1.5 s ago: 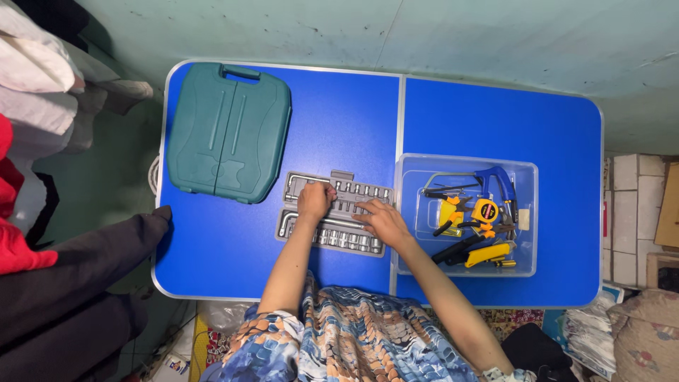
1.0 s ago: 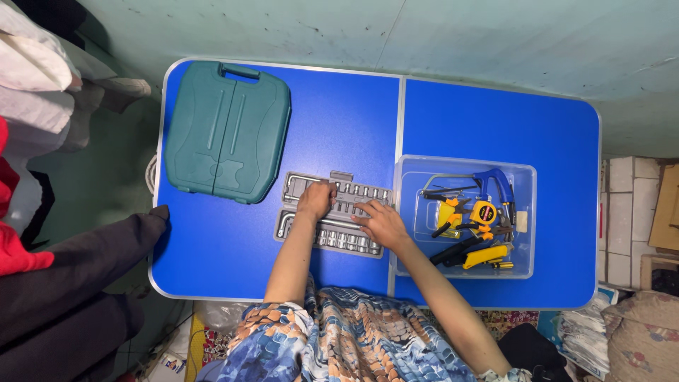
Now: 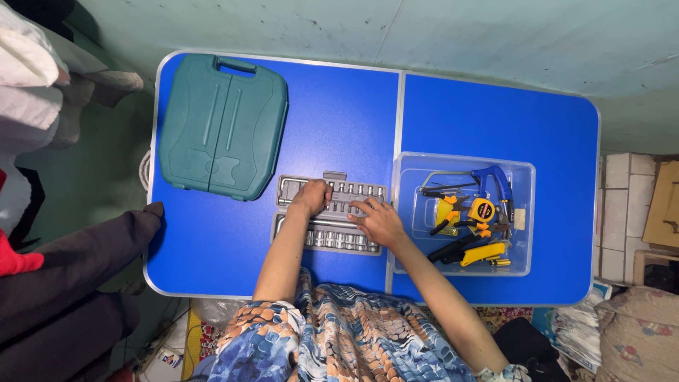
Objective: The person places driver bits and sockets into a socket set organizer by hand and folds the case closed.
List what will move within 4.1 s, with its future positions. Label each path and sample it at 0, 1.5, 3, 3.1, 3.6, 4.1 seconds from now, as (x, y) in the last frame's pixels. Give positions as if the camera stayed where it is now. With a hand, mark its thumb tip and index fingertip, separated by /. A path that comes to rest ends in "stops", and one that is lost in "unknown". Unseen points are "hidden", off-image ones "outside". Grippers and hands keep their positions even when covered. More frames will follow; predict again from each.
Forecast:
left hand: (322, 200)/(325, 200) (325, 209)/(325, 201) (362, 208)/(360, 201) (361, 208)/(359, 203) (362, 200)/(360, 200) (361, 202)/(363, 198)
right hand: (360, 230)/(350, 220) (359, 232)/(365, 208) (374, 225)/(372, 214) stops

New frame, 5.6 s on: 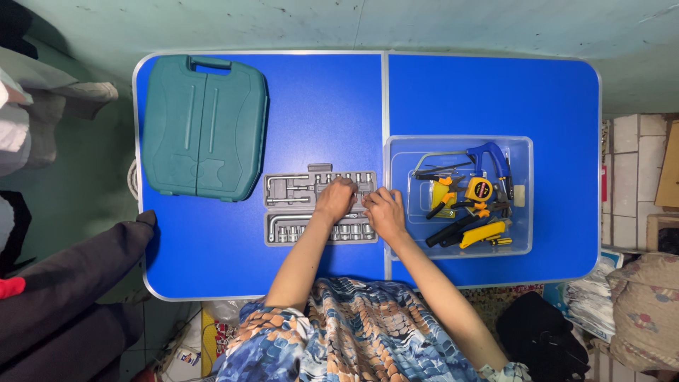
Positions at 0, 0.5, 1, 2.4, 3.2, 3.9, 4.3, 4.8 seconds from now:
small metal socket: hidden hidden hidden hidden (355, 191) (313, 181) stops
left hand: (354, 199)/(353, 194) (355, 223)/(352, 191) (355, 220)/(354, 186) (320, 190)/(318, 188) (347, 193)/(349, 185) (313, 188)/(315, 188) stops
right hand: (365, 212)/(363, 203) (366, 212)/(363, 202) (365, 215)/(353, 200) (394, 233)/(393, 226) (363, 191)/(356, 189) (356, 244)/(342, 211) stops

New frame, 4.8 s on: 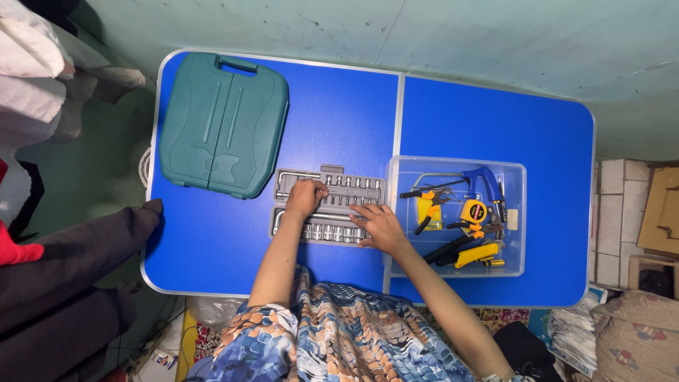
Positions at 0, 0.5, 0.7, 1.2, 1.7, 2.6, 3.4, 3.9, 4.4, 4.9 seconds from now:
left hand: (326, 194)/(325, 190) (325, 194)/(326, 192) (324, 195)/(325, 193) (323, 189)/(325, 189) (323, 192)/(324, 191) (329, 218)/(328, 195) (328, 227)/(326, 206) (329, 230)/(325, 206) (268, 210)/(260, 205) (279, 223)/(269, 216)
right hand: (362, 249)/(352, 217) (362, 248)/(352, 217) (363, 248)/(352, 216) (363, 248)/(352, 218) (362, 249)/(352, 219) (363, 247)/(353, 217) (354, 242)/(354, 212) (360, 247)/(358, 212) (366, 257)/(363, 209) (373, 247)/(365, 216)

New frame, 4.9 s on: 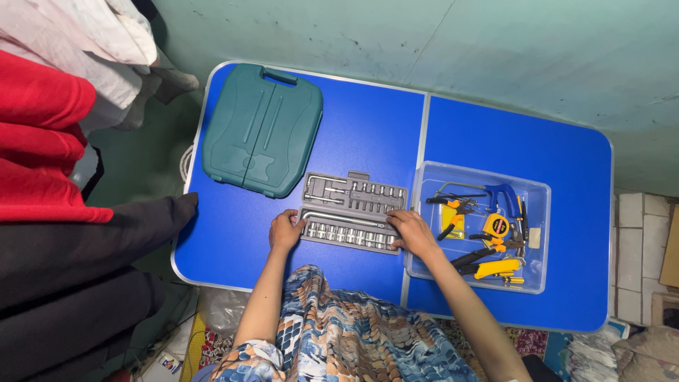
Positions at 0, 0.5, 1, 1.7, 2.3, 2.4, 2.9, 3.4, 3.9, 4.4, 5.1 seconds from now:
grey socket set case: (352, 213) (352, 214) (351, 211) (350, 210) (348, 209) (349, 207) (356, 202) (357, 203) (361, 193) stops
left hand: (306, 220)/(296, 213) (312, 219)/(294, 232) (304, 223)/(298, 228) (314, 216)/(312, 219) (315, 207)/(320, 208) (315, 202)/(321, 204) (324, 193)/(325, 195) (326, 188)/(327, 191) (358, 171)/(356, 171) (358, 189)/(344, 177) (346, 190)/(342, 181)
right hand: (394, 248)/(388, 218) (379, 225)/(391, 183) (379, 225)/(387, 179) (377, 229)/(390, 183) (370, 213)/(388, 192) (375, 197)/(388, 195) (390, 189)/(385, 193) (386, 194)/(386, 203) (369, 204)/(372, 209) (366, 220)/(369, 204) (362, 249)/(360, 200)

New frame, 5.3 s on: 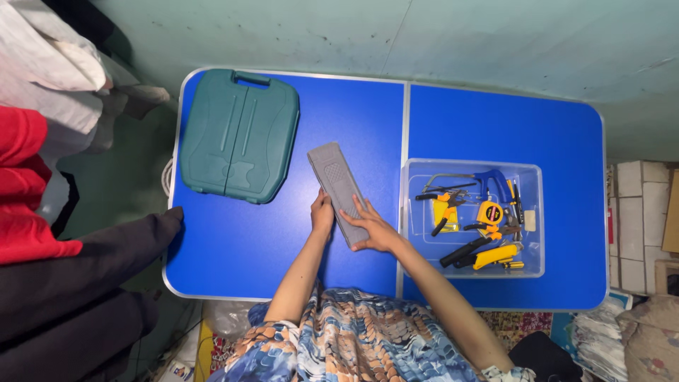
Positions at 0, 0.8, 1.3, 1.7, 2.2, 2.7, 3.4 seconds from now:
grey socket set case: (342, 195) (344, 189) (348, 169) (358, 112) (360, 97) stops
green plastic tool case: (239, 137) (239, 137) (239, 137) (239, 137) (241, 132) (266, 175) (324, 179)
left hand: (326, 195)/(322, 186) (346, 220)/(347, 193) (347, 215)/(345, 184) (345, 148)/(352, 121) (303, 171)/(278, 142) (309, 195)/(295, 175) (347, 206)/(329, 168)
right hand: (354, 253)/(339, 212) (392, 210)/(361, 207) (370, 219)/(368, 186) (386, 159)/(384, 127) (375, 190)/(369, 167) (374, 206)/(368, 185) (350, 233)/(361, 183)

